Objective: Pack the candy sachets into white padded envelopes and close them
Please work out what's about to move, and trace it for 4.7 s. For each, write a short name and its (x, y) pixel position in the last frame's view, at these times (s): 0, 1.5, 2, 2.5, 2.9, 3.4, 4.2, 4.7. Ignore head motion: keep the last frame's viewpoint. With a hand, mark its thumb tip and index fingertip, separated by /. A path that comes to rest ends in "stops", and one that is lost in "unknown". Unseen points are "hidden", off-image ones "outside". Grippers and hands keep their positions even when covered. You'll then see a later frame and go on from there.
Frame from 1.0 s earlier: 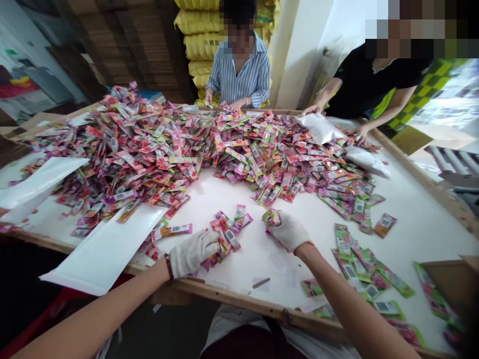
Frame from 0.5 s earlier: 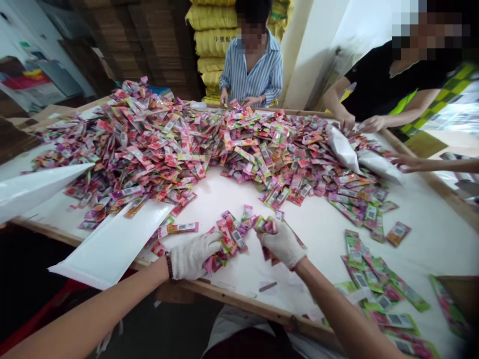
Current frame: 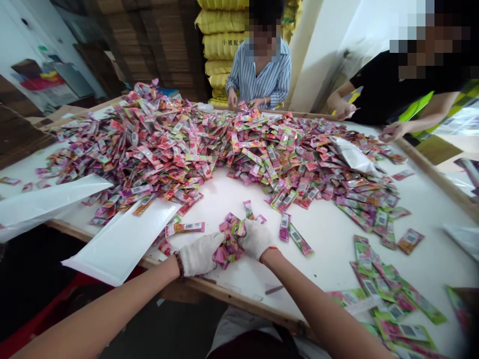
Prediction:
white padded envelope: (123, 241) (123, 241) (123, 241) (134, 234) (232, 228) (234, 229) (237, 229) (239, 229)
bunch of colorful candy sachets: (231, 240) (252, 241) (260, 248) (267, 227) (288, 252) (293, 262) (286, 279) (282, 289)
right hand: (240, 237)/(243, 231) (247, 256)/(244, 237) (260, 255)/(259, 255) (264, 229)/(266, 228) (284, 259)/(285, 255) (286, 273)/(286, 255) (272, 261)/(272, 248) (275, 260)/(273, 250)

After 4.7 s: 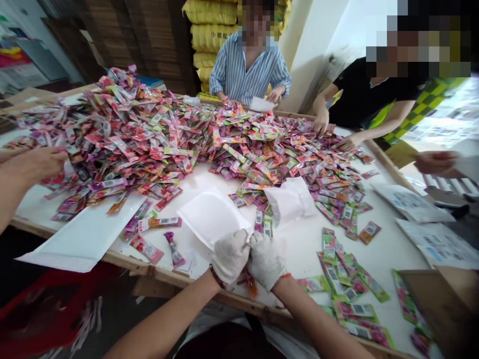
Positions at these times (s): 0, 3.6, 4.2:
white padded envelope: (214, 223) (241, 232) (248, 234)
left hand: (244, 238)/(244, 239) (259, 239)/(263, 229) (262, 245)/(269, 234)

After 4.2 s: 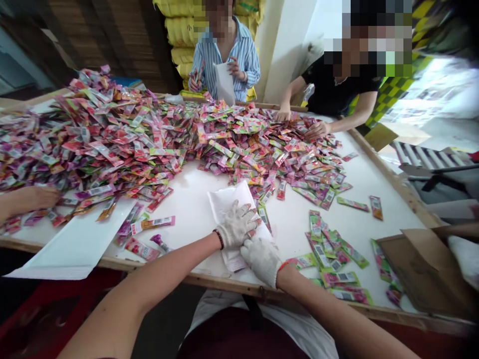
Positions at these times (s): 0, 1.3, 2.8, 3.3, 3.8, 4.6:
bunch of colorful candy sachets: hidden (244, 261) (259, 279) (254, 267) hidden hidden
left hand: (254, 233)/(260, 223) (245, 234)/(248, 230) (243, 251)/(238, 246) (241, 249)/(241, 245) (245, 241)/(249, 235) (227, 267)/(226, 255)
right hand: (249, 255)/(246, 257) (248, 264)/(247, 262) (268, 293)/(277, 296) (258, 278)/(263, 283) unknown

